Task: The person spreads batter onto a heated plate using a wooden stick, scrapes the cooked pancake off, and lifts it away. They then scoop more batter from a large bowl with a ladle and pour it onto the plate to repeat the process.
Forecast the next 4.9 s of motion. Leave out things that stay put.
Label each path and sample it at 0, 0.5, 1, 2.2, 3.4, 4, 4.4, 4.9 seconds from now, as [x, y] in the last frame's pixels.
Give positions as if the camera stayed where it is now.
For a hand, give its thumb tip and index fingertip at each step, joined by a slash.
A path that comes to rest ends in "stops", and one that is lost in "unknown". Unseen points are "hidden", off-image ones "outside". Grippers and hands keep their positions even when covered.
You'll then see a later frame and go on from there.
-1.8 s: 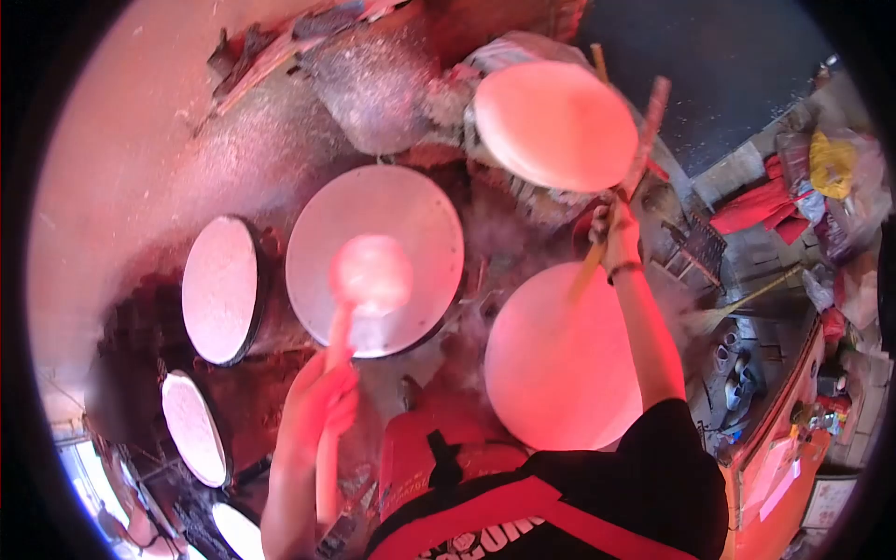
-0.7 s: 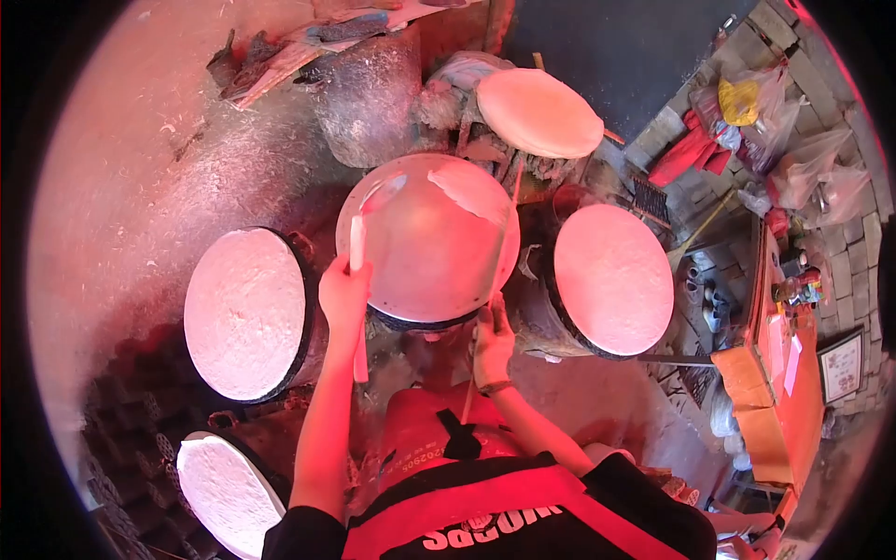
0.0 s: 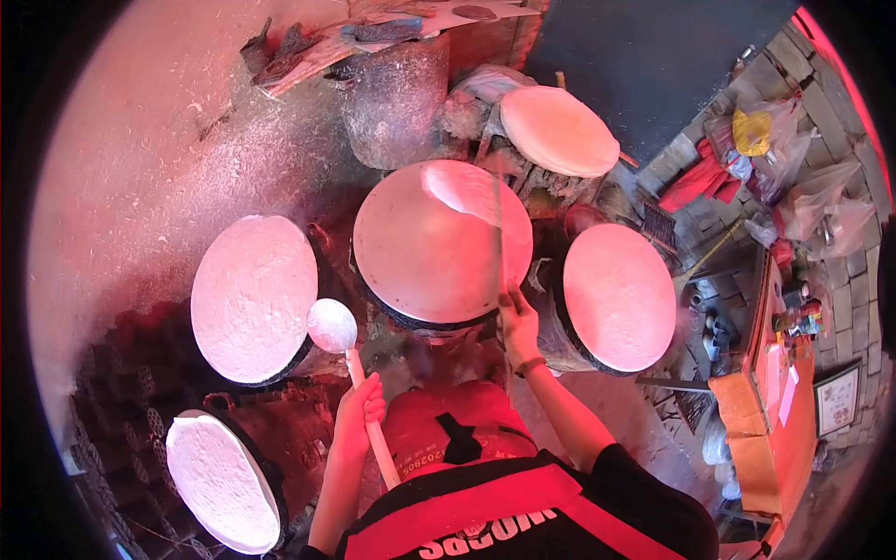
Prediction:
metal ladle with wooden handle: [356, 368] [385, 398] [407, 407] [406, 415] [364, 493] [395, 488] [422, 455] [458, 424]
long flat wooden stick: [501, 280] [529, 275] [503, 257] [515, 278] [455, 355] [504, 340] [519, 325] [538, 287]
left hand: [372, 375]/[374, 383] [404, 397]/[405, 399] [425, 405]/[426, 400] [428, 423]/[425, 418] [385, 503]/[382, 491] [418, 497]/[415, 485] [448, 464]/[445, 455] [486, 430]/[480, 425]
right hand: [504, 292]/[505, 281] [519, 272]/[512, 259] [535, 262]/[518, 260] [535, 308]/[525, 298] [452, 369]/[444, 366] [509, 353]/[499, 349] [534, 338]/[520, 335] [554, 303]/[541, 306]

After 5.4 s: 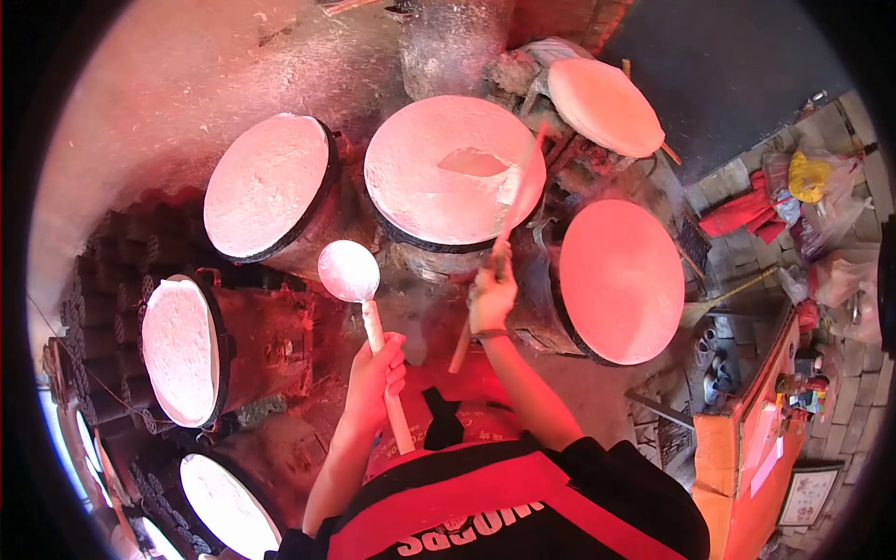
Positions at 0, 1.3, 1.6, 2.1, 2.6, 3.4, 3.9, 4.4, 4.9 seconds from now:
metal ladle with wooden handle: [371, 319] [364, 304] [383, 220] [378, 223] [321, 375] [251, 537] outside outside outside
long flat wooden stick: [501, 245] [465, 248] [492, 268] [497, 249] [448, 290] [185, 446] [121, 437] hidden [206, 550]
thin round pancake: [181, 351] [181, 351] [181, 351] [181, 351] [181, 351] [170, 369] [148, 432] outside outside
left hand: [397, 339]/[398, 340] [373, 323]/[375, 324] [395, 231]/[389, 231] [386, 230]/[397, 231] [325, 378]/[335, 372] [253, 534]/[249, 528] outside outside outside
right hand: [489, 254]/[496, 244] [472, 274]/[480, 251] [479, 309]/[490, 291] [498, 269]/[496, 258] [489, 338]/[492, 311] [190, 436]/[169, 419] [141, 444]/[144, 436] unknown

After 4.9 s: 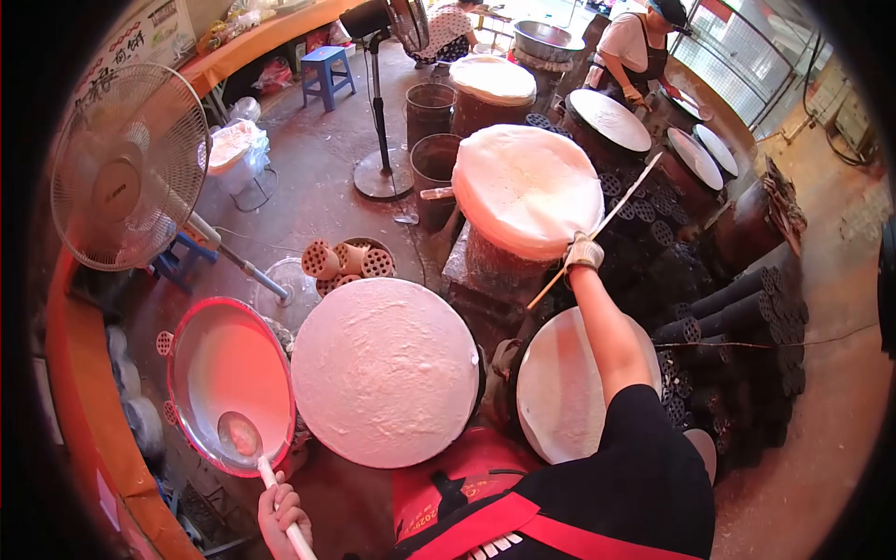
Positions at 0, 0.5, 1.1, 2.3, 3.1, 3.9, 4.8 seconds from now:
metal ladle with wooden handle: [266, 473] [226, 461] [242, 399] [80, 412] outside [705, 540] [719, 514]
long flat wooden stick: [596, 231] [441, 271] [254, 392] [156, 415] outside outside [658, 543]
left hand: [270, 488]/[273, 484] [224, 464]/[233, 459] [242, 401]/[248, 400] [73, 406]/[88, 414] outside [698, 545]/[707, 534] [708, 508]/[707, 510]
right hand: [577, 230]/[577, 230] [443, 299]/[438, 305] [273, 418]/[261, 395] [215, 451]/[180, 435] outside outside [654, 546]/[657, 540]

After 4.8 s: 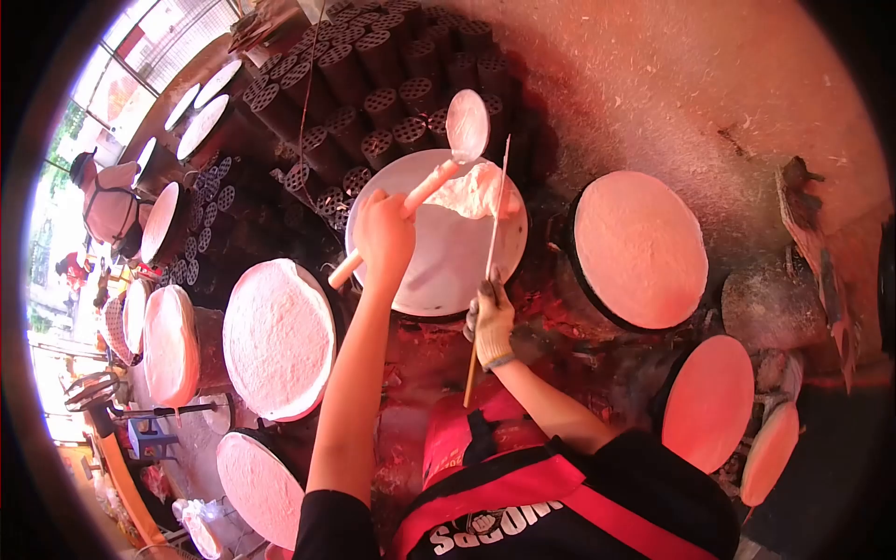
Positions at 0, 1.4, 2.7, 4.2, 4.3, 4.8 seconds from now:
metal ladle with wooden handle: [431, 182] [376, 395] [434, 434] [355, 515] [355, 508] [376, 482]
long flat wooden stick: [490, 269] [468, 245] [474, 216] [388, 325] [412, 337] [427, 347]
left hand: [400, 213]/[403, 215] [401, 398]/[400, 395] [462, 426]/[452, 418] [380, 519]/[376, 508] [384, 516]/[380, 504] [409, 492]/[405, 480]
right hand: [483, 282]/[491, 266] [479, 257]/[480, 261] [501, 215]/[486, 217] [383, 331]/[387, 315] [409, 346]/[410, 332] [435, 356]/[431, 344]

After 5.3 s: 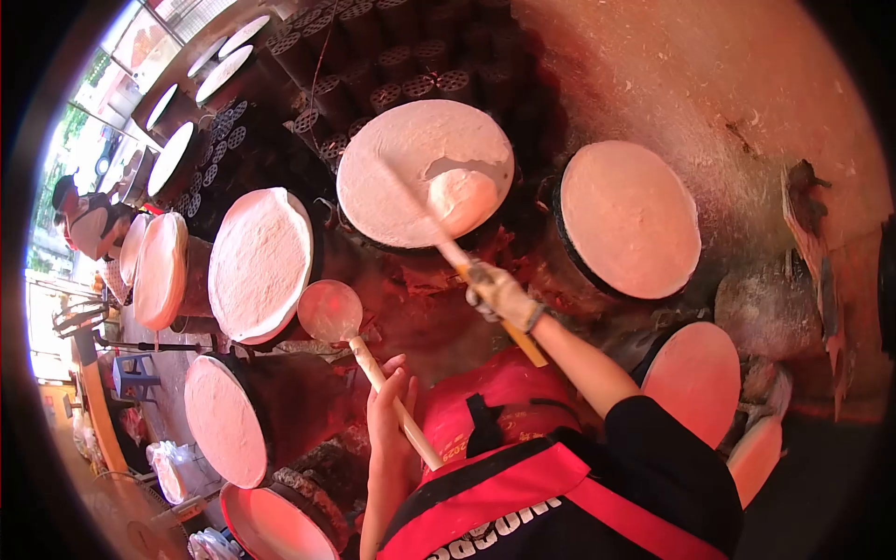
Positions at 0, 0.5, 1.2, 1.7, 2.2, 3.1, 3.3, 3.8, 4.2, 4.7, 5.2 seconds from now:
metal ladle with wooden handle: [365, 360] [394, 331] [389, 281] [411, 232] [360, 287] [272, 268] [273, 251] [304, 269] [359, 343] [342, 404] [267, 465]
long flat wooden stick: [455, 256] [477, 210] [493, 233] [468, 245] [494, 232] [405, 109] [454, 100] [546, 210] [542, 288] [555, 326] [274, 310]
left hand: [400, 373]/[398, 360] [426, 344]/[428, 335] [404, 294]/[404, 299] [418, 222]/[418, 228] [363, 285]/[370, 289] [278, 278]/[284, 275] [276, 264]/[283, 261] [301, 284]/[315, 276] [348, 359]/[368, 346] [335, 419]/[352, 407] [276, 474]/[277, 464]
right hand: [471, 266]/[462, 258] [485, 217]/[477, 208] [503, 252]/[496, 241] [478, 257]/[472, 244] [508, 266]/[508, 247] [437, 105]/[417, 102] [481, 105]/[469, 97] [547, 220]/[545, 221] [548, 316]/[541, 334] [574, 387]/[565, 393] [292, 314]/[297, 309]

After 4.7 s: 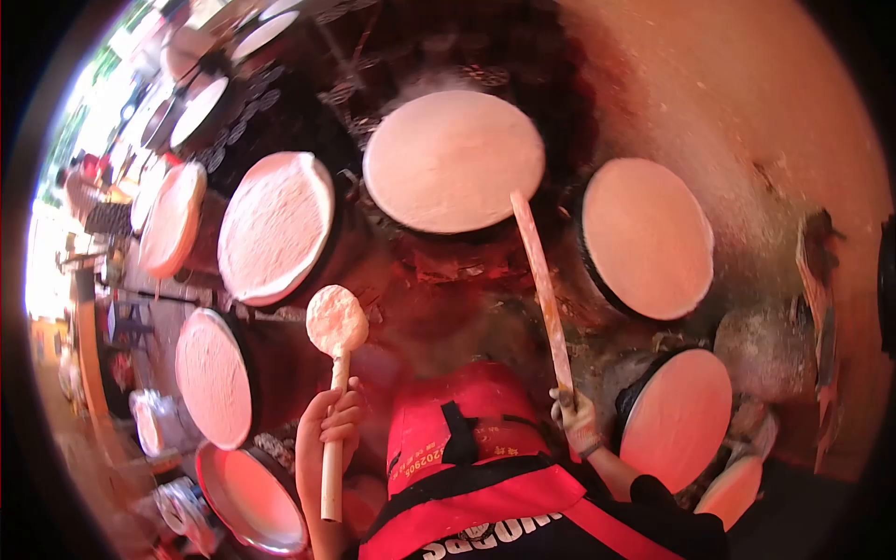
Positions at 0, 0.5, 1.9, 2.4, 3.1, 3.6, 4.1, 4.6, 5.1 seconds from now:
metal ladle with wooden handle: [340, 375] [254, 424] [161, 385] [159, 312] [267, 203] [202, 218] [108, 445] [138, 428] [144, 320]
long flat wooden stick: [554, 329] [282, 272] [193, 161] [195, 231] [325, 205] [314, 227] [267, 235] [261, 251] [270, 230]
thin round pancake: [276, 227] [276, 227] [173, 219] stops
left hand: [331, 389]/[349, 380] [262, 434]/[264, 424] [164, 394]/[167, 384] [162, 322]/[167, 317] [272, 207]/[272, 206] [209, 232]/[211, 228] [104, 453]/[122, 463] [101, 472]/[119, 482] [78, 404]/[105, 427]
right hand: [562, 391]/[553, 396] [300, 279]/[306, 274] [191, 180]/[199, 180] [214, 241]/[211, 232] [336, 238]/[340, 216] [308, 244]/[321, 230] [268, 241]/[274, 237] [262, 255]/[267, 246] [279, 233]/[279, 228]

